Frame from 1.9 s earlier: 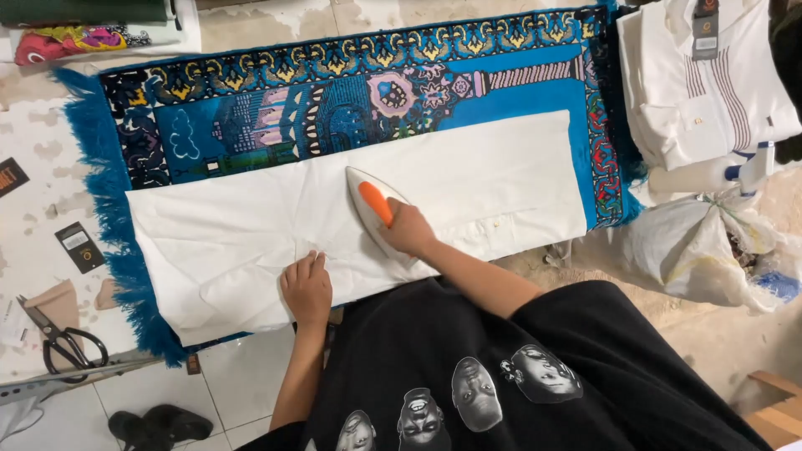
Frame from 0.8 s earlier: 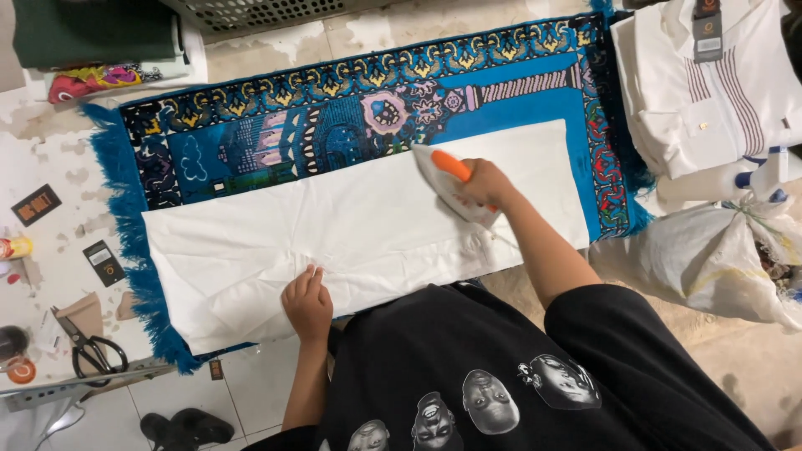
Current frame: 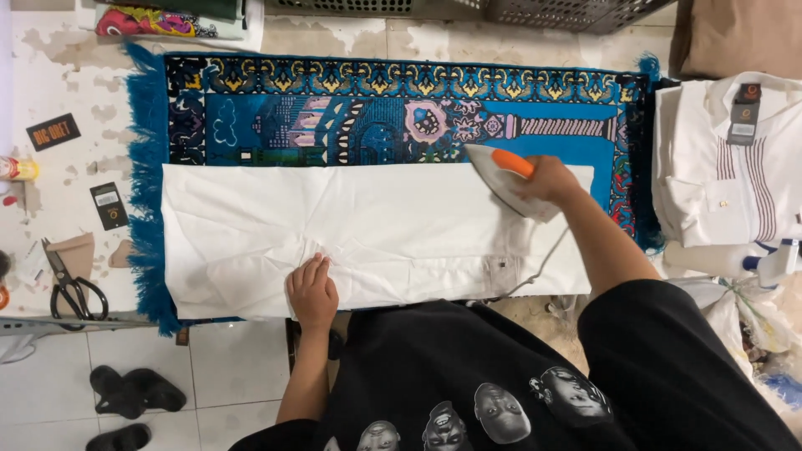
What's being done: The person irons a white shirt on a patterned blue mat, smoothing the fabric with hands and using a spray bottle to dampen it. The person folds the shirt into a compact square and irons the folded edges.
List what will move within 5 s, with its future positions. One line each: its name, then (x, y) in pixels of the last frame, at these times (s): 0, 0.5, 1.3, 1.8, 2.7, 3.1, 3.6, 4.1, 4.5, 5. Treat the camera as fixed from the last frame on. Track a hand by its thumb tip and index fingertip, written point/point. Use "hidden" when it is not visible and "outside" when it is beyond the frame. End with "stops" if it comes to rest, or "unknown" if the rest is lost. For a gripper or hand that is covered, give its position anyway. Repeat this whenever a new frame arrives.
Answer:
white iron with orange handle: (511, 179) (409, 186) (566, 167) (536, 167) (244, 181) (313, 177) (257, 176) (330, 191) (365, 203) (348, 236)
plain white long-sleeved shirt: (376, 238) (350, 239) (343, 242) (339, 240) (298, 250) (290, 246) (280, 247) (293, 243) (296, 240) (291, 245)
left hand: (322, 271)/(328, 259) (365, 261)/(348, 239) (367, 260)/(350, 236) (366, 261)/(349, 237) (197, 207)/(182, 210) (173, 193)/(169, 201) (162, 195)/(164, 201) (156, 199)/(168, 201) (154, 200)/(165, 204) (161, 200)/(171, 205)
right hand: (516, 192)/(519, 173) (421, 196)/(415, 182) (566, 179)/(571, 169) (548, 181)/(551, 165) (256, 183)/(254, 176) (318, 183)/(329, 172) (268, 182)/(272, 171) (335, 203)/(348, 190) (367, 215)/(380, 204) (348, 249)/(367, 240)

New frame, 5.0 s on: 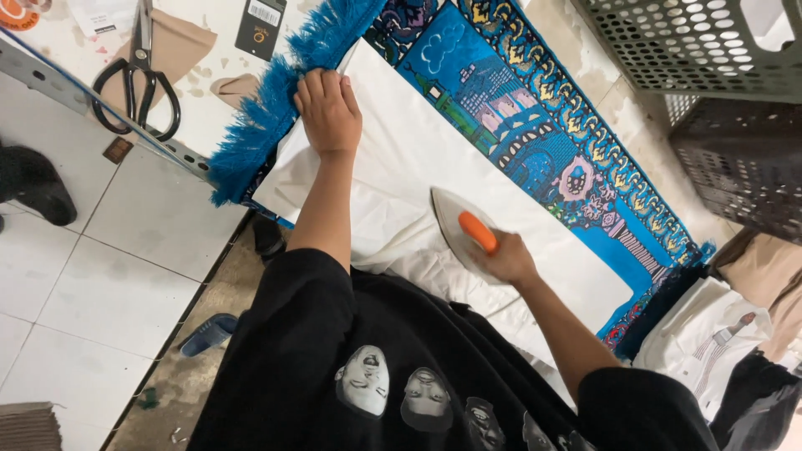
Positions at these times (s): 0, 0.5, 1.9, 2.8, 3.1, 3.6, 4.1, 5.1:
white iron with orange handle: (471, 236) (457, 207) (436, 169) (610, 303) (612, 309) (509, 265) (402, 118) (617, 314)
plain white long-sleeved shirt: (432, 215) (441, 213) (460, 219) (475, 233) (476, 239) (473, 248) (441, 226) (455, 234)
left hand: (342, 76)/(339, 84) (342, 75)/(339, 84) (343, 72)/(339, 81) (349, 71)/(338, 62) (446, 237)/(448, 199) (410, 276)/(390, 237) (324, 237)/(306, 234) (311, 256)/(299, 260)
right hand: (469, 249)/(484, 250) (459, 217)/(462, 218) (442, 187)/(451, 179) (614, 310)/(610, 316) (612, 311)/(611, 323) (514, 282)/(517, 266) (405, 116)/(421, 114) (619, 321)/(618, 330)

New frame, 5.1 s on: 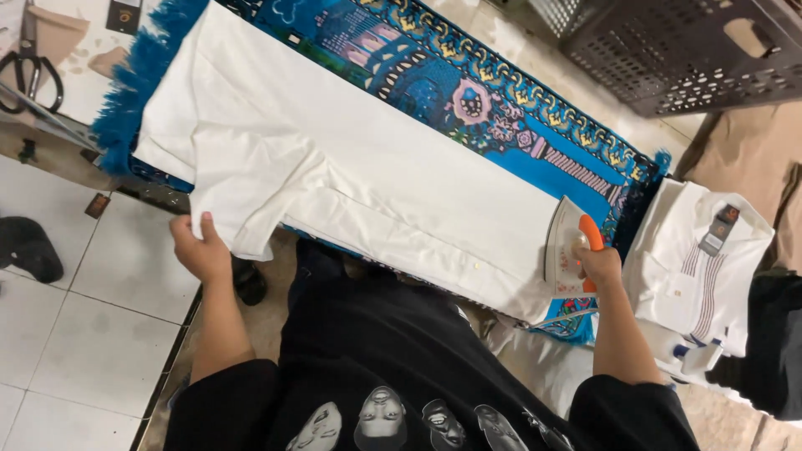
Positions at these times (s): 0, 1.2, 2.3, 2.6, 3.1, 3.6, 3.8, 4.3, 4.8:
white iron with orange handle: (573, 248) (608, 270) (608, 311) stops
plain white long-sleeved shirt: (351, 175) (377, 183) (394, 213) (389, 204) (365, 192) (359, 171) (349, 162) (355, 166) (371, 174)
left hand: (201, 212)/(191, 218) (208, 190)/(183, 199) (242, 231)/(234, 219) (239, 184)/(235, 171) (325, 152)/(339, 157) (296, 229)/(289, 234) (318, 213)/(331, 219) (206, 96)/(217, 70) (233, 54)/(227, 48)
right hand: (577, 255)/(581, 267) (618, 266)/(617, 270) (550, 349)/(561, 358) (454, 278)/(453, 280) (288, 230)/(331, 230) (279, 251)/(291, 228) (298, 240)/(321, 215) (467, 228)/(475, 225) (530, 228)/(529, 242)

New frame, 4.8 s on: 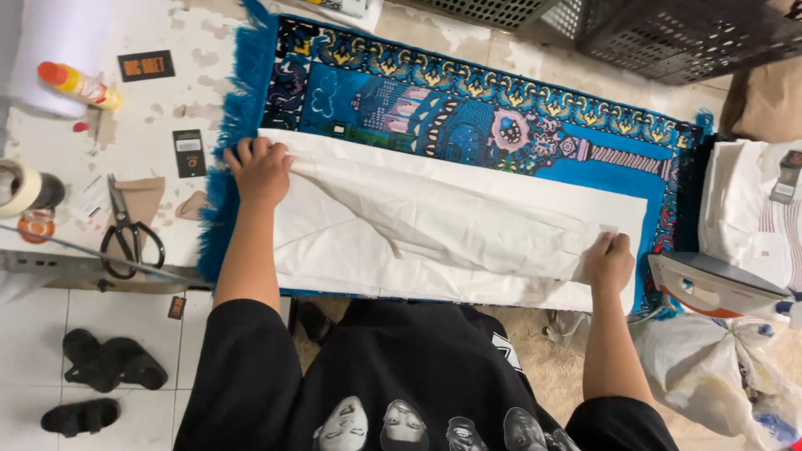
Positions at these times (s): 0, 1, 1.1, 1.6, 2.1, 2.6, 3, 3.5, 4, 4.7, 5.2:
plain white long-sleeved shirt: (445, 228) (452, 226) (456, 225) (457, 230) (455, 237) (448, 229) (443, 235) (412, 230) (391, 231) (413, 256) (430, 235)
left hand: (290, 160)/(282, 155) (430, 232)/(423, 195) (427, 230)/(415, 194) (431, 248)/(414, 219) (426, 259)/(443, 235) (430, 250)/(429, 232) (426, 256)/(431, 247) (398, 270)/(393, 274) (421, 258)/(409, 261) (398, 265)/(367, 260) (424, 268)/(413, 239)
right hand: (609, 233)/(610, 246) (559, 232)/(573, 217) (567, 230)/(592, 218) (582, 226)/(624, 186) (595, 279)/(588, 210) (629, 230)/(599, 203) (646, 213)/(600, 197) (544, 140)/(538, 133) (507, 155)/(480, 194) (318, 198)/(320, 205) (439, 188)/(433, 176)

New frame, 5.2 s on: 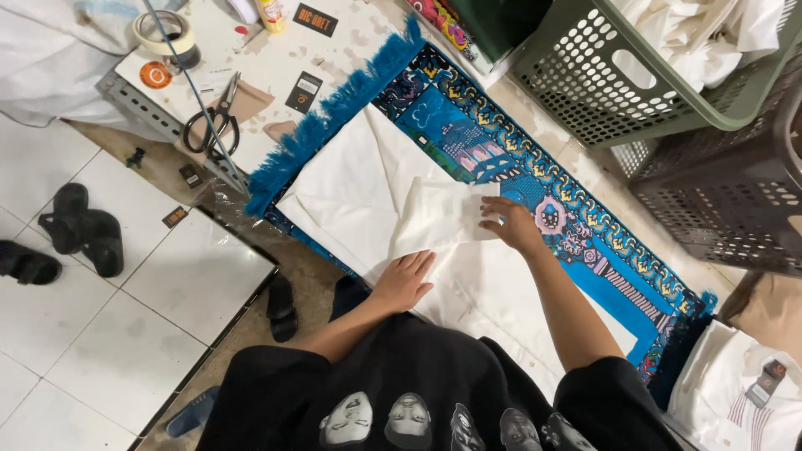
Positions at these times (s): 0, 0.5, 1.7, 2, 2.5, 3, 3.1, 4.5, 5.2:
plain white long-sleeved shirt: (451, 261) (453, 256) (467, 256) (466, 261) (465, 253) (473, 254) (471, 258) (473, 266) (437, 240)
left hand: (431, 286)/(435, 257) (435, 217)/(436, 200) (437, 174)/(445, 169) (437, 176)/(442, 172) (410, 150)/(409, 129) (447, 280)/(456, 250) (447, 280)/(457, 249) (585, 325)/(560, 308) (490, 273)/(477, 249)
right hand: (481, 226)/(481, 214) (490, 193)/(482, 182) (462, 170)/(461, 172) (457, 194)/(453, 181) (445, 214)/(458, 186) (542, 351)/(570, 347) (552, 370)/(580, 371) (560, 348)/(570, 331) (487, 368)/(517, 330)

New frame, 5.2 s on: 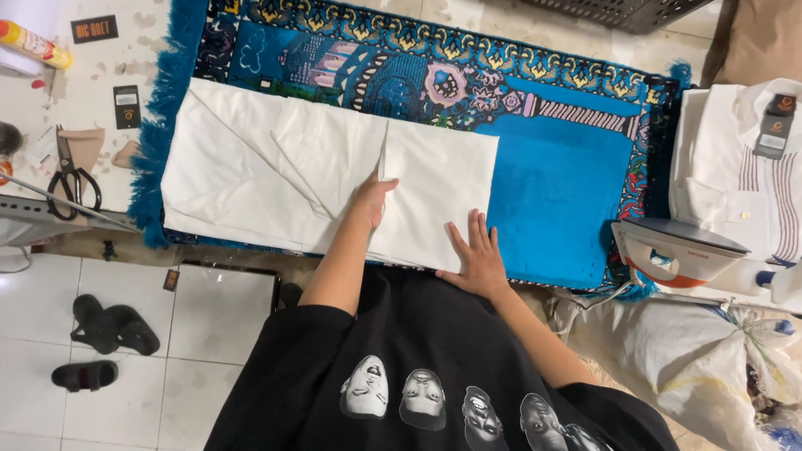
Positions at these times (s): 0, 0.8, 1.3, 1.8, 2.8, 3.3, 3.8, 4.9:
left hand: (399, 178)/(382, 162) (397, 183)/(380, 160) (380, 227)/(374, 190) (407, 224)/(399, 193) (415, 186)/(414, 156) (410, 236)/(403, 201) (392, 260)/(395, 229) (428, 208)/(429, 178)
right hand: (436, 274)/(448, 221) (451, 273)/(436, 238) (453, 262)/(443, 237) (444, 218)/(473, 186) (456, 179)/(485, 147) (475, 232)/(480, 205) (466, 274)/(478, 266) (458, 209)/(473, 179)

